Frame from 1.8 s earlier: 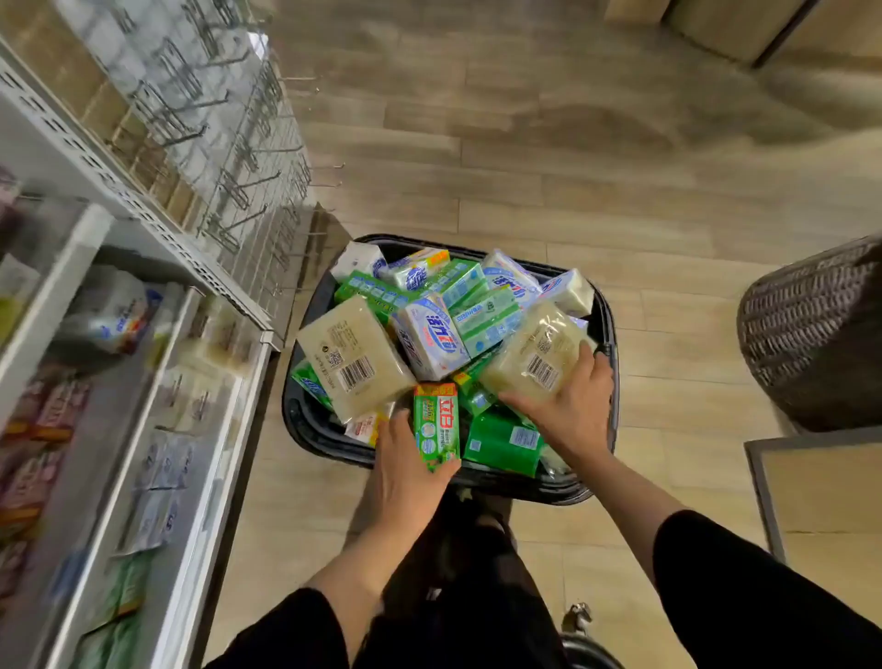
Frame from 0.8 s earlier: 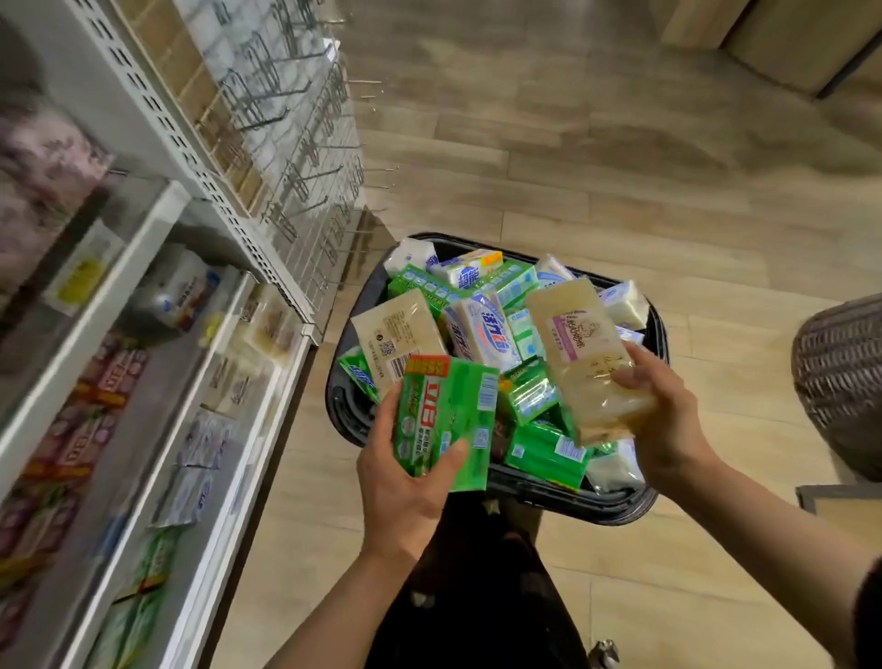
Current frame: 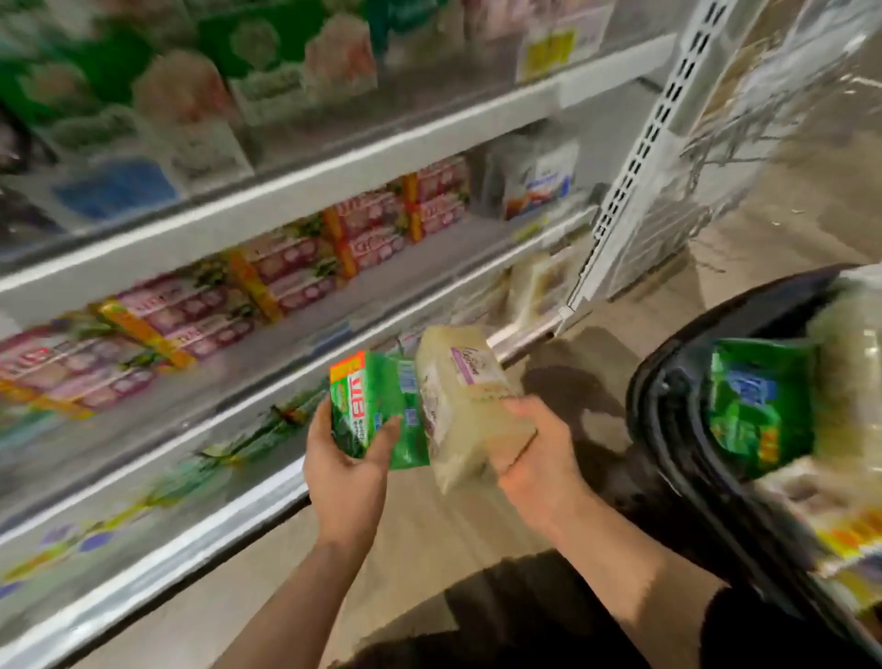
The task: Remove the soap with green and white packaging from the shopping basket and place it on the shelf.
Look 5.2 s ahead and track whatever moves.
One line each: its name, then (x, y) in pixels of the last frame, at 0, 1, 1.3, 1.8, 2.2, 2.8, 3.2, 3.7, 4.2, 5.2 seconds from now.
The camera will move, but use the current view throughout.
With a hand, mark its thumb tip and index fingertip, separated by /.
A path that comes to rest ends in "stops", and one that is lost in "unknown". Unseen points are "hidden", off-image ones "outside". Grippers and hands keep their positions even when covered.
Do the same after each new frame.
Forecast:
green soap pack with orange stripe: (376, 407) (374, 457) (384, 475) (384, 444) (382, 424) (379, 432) (318, 451) (316, 443) (325, 438) (329, 447)
pale yellow soap in clear wrap: (469, 404) (448, 422) (491, 424) (481, 340) (481, 325) (480, 326) (489, 323) stops
left hand: (399, 414)/(344, 393) (388, 451)/(347, 422) (399, 469)/(355, 437) (400, 457)/(356, 410) (396, 437)/(360, 399) (391, 443)/(358, 414) (352, 464)/(303, 441) (296, 510)/(260, 478) (295, 517)/(261, 478) (575, 526)/(579, 438)
right hand: (498, 410)/(466, 395) (429, 446)/(438, 420) (488, 456)/(493, 425) (499, 362)/(478, 329) (507, 329)/(488, 309) (498, 337)/(492, 319) (309, 473)/(326, 435) (330, 451)/(333, 428) (348, 440)/(323, 406) (662, 491)/(653, 461)

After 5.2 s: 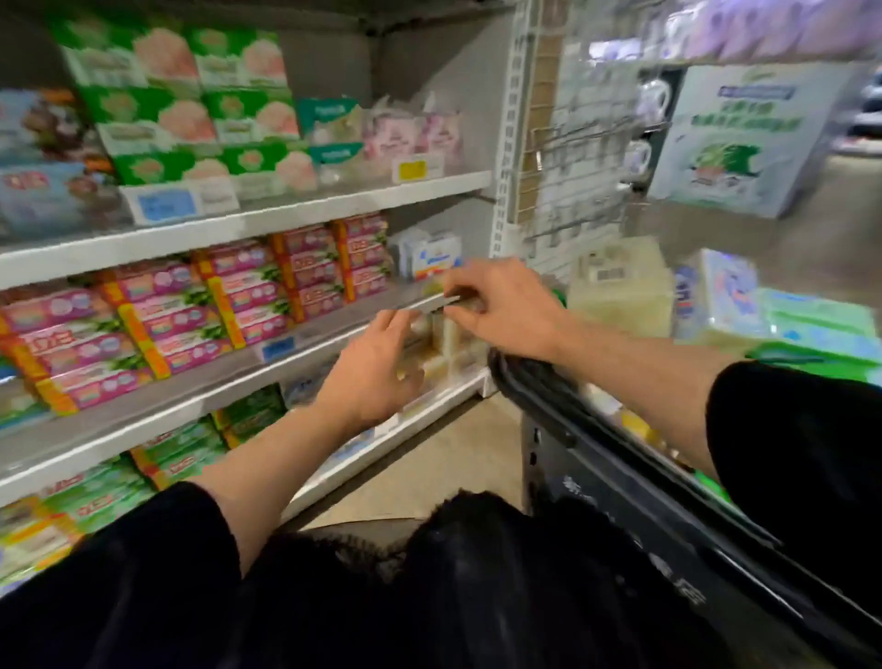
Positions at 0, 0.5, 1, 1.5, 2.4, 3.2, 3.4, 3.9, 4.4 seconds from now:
white and blue soap pack: (719, 297) (719, 297) (729, 302) (758, 279) (401, 279) (167, 494) (164, 538) (196, 519) (220, 498)
green soap pack with orange stripe: (820, 324) (820, 324) (804, 325) outside (473, 261) (269, 443) (269, 470) (274, 451) (278, 454)
left hand: (426, 374)/(419, 315) (703, 392)/(697, 322) (744, 339)/(733, 243) (771, 326)/(732, 232) (436, 343)/(348, 209) (202, 529)/(128, 462) (201, 555)/(126, 526) (234, 521)/(157, 504) (252, 499)/(184, 483)
right hand: (449, 306)/(448, 300) (824, 353)/(845, 308) (816, 360)/(811, 295) outside (450, 324)/(465, 273) (281, 427)/(284, 424) (275, 452)/(278, 452) (255, 472)/(279, 459) (265, 447)/(303, 424)

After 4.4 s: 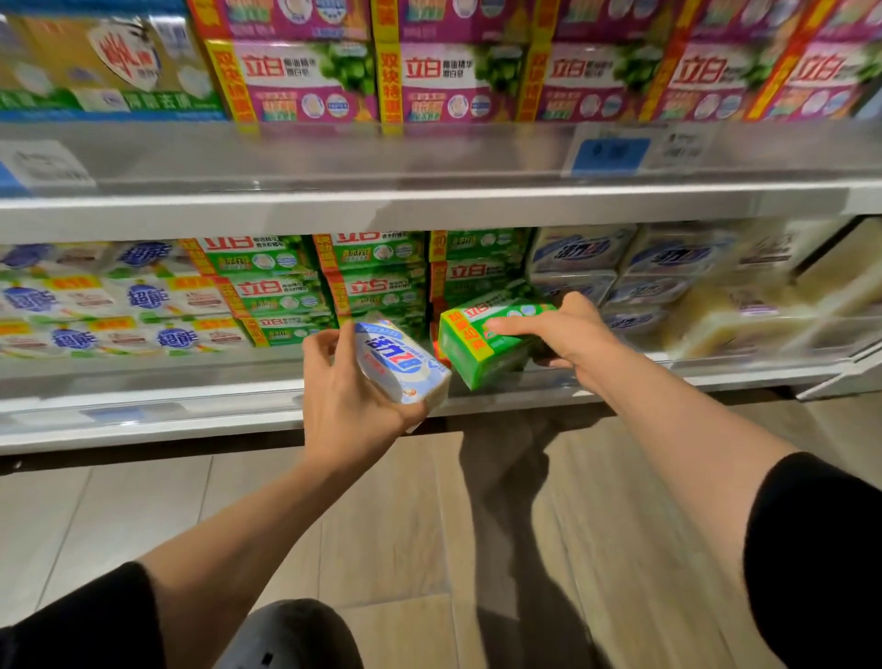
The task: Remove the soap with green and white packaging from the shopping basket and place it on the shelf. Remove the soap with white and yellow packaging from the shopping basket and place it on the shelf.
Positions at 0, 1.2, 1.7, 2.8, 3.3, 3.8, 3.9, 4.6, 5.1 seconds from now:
white and blue soap pack: (400, 364) (426, 384) (610, 370) (562, 341) (581, 350) stops
green soap pack with orange stripe: (493, 339) (475, 318) stops
left hand: (441, 394)/(363, 318) (479, 425)/(368, 332) (629, 445)/(535, 303) (448, 398)/(482, 310) (577, 413)/(612, 302) unknown
right hand: (484, 322)/(538, 310) (523, 345)/(542, 368) (612, 399)/(612, 373) (602, 340)/(597, 338) (728, 294)/(720, 267) unknown

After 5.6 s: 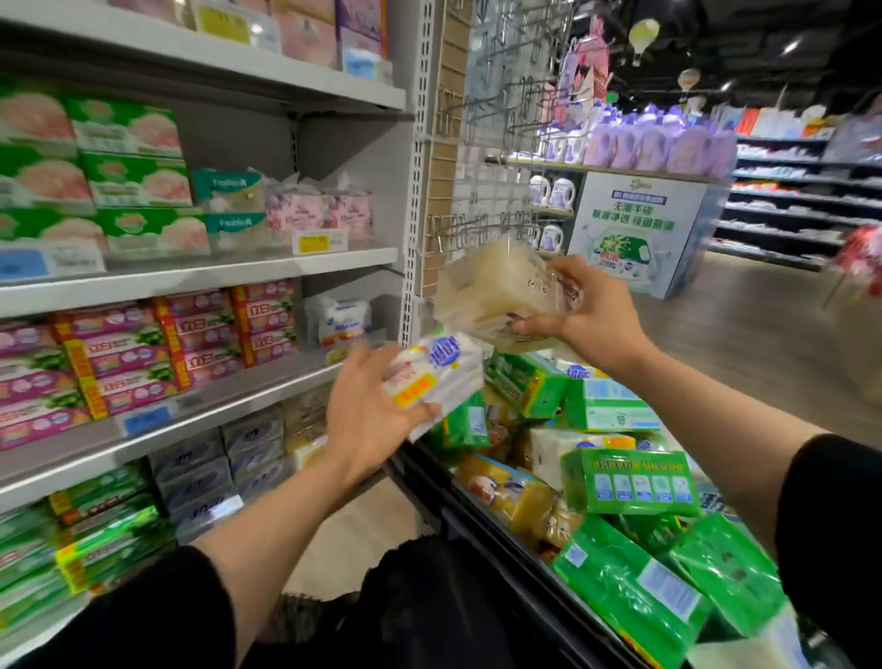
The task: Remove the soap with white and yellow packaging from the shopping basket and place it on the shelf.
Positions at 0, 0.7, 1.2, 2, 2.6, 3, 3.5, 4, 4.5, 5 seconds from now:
pale yellow soap in clear wrap: (503, 294) (265, 428) (305, 449) (307, 422) (312, 415) (315, 415) stops
white and yellow soap pack: (431, 375) (185, 463) (239, 473) (239, 483) (246, 485) (248, 481) (228, 482) (199, 514) (132, 580) outside
left hand: (444, 409)/(403, 350) (185, 489)/(152, 452) (233, 493)/(210, 463) (241, 498)/(215, 476) (250, 498)/(222, 479) (253, 496)/(225, 476) (232, 504)/(204, 469) (211, 543)/(168, 512) (96, 598)/(84, 585) outside
right hand: (507, 328)/(535, 274) (283, 447)/(302, 396) (326, 457)/(328, 423) (308, 438)/(358, 405) (289, 438)/(345, 404) (290, 435)/(336, 421) (268, 444)/(284, 465) (194, 520)/(223, 506) (120, 559)/(122, 561) outside

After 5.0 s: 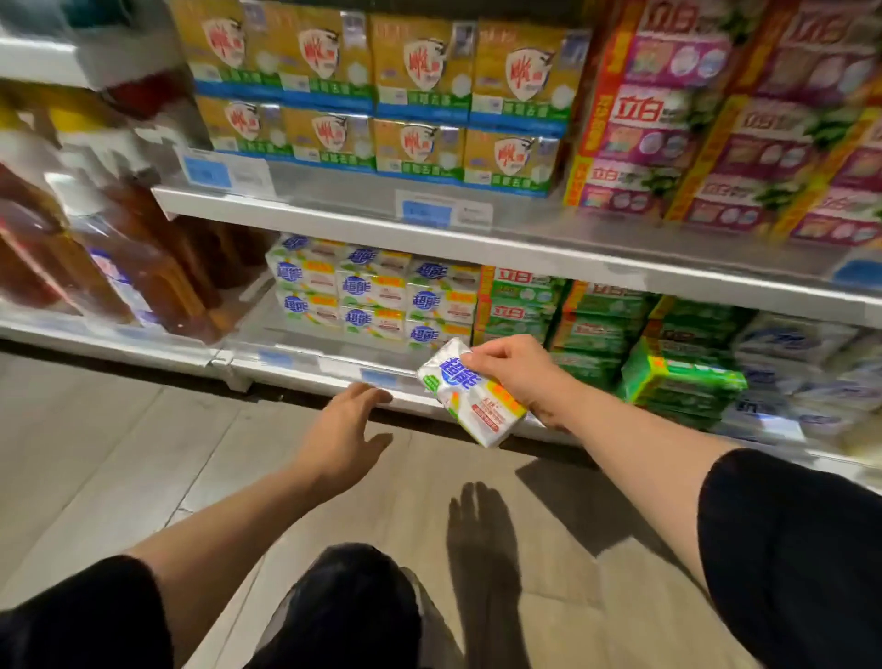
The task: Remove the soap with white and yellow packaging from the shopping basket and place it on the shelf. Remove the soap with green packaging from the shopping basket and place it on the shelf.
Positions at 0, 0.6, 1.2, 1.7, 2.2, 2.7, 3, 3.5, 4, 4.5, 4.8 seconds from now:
white and yellow soap pack: (473, 392) (436, 357) (427, 354) stops
left hand: (393, 433)/(392, 394) (384, 407)/(379, 351) (380, 414)/(375, 355) (406, 414)/(410, 350) outside unknown
right hand: (460, 364)/(458, 369) (422, 324)/(433, 327) (420, 377)/(430, 334) (489, 390)/(491, 344) unknown

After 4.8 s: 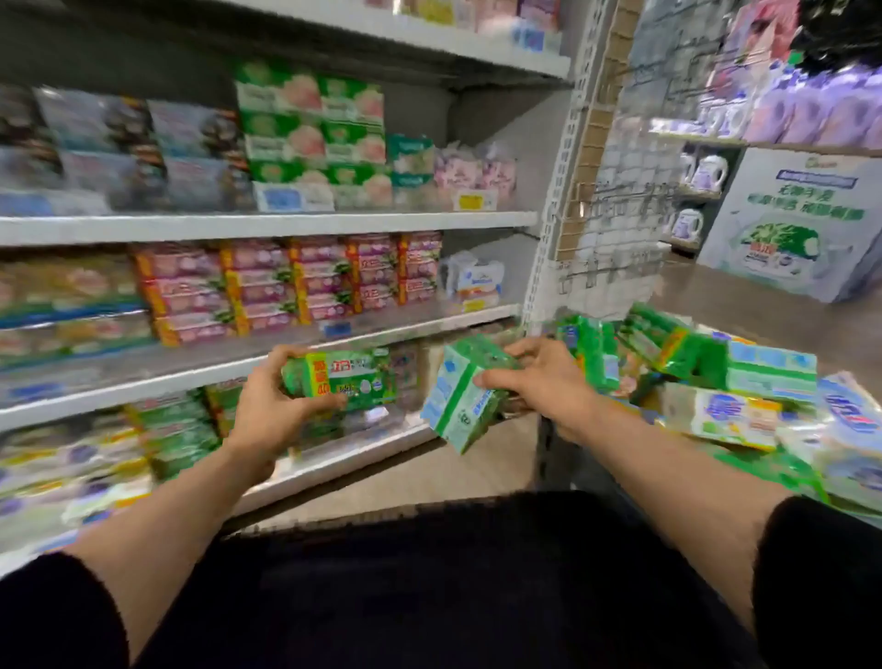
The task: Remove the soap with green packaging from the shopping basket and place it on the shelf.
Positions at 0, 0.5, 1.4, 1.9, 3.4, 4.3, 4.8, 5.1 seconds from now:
green soap pack with orange stripe: (345, 378) (169, 459) (250, 445) (253, 452) (248, 442) stops
green soap pack with orange stripe: (467, 392) (278, 463) (333, 453) (320, 463) (189, 450) (228, 444) (259, 428) (261, 425)
left hand: (346, 406)/(320, 371) (175, 481)/(146, 435) (242, 463)/(217, 437) (237, 476)/(224, 454) (168, 443)/(173, 453) (267, 451)/(263, 407) (263, 442)/(264, 396) (258, 441)/(257, 402)
right hand: (472, 381)/(500, 362) (263, 454)/(291, 434) (326, 449)/(346, 444) (313, 467)/(333, 454) (277, 469)/(280, 446) (280, 474)/(280, 460) (294, 459)/(297, 433) (296, 456)/(296, 425)

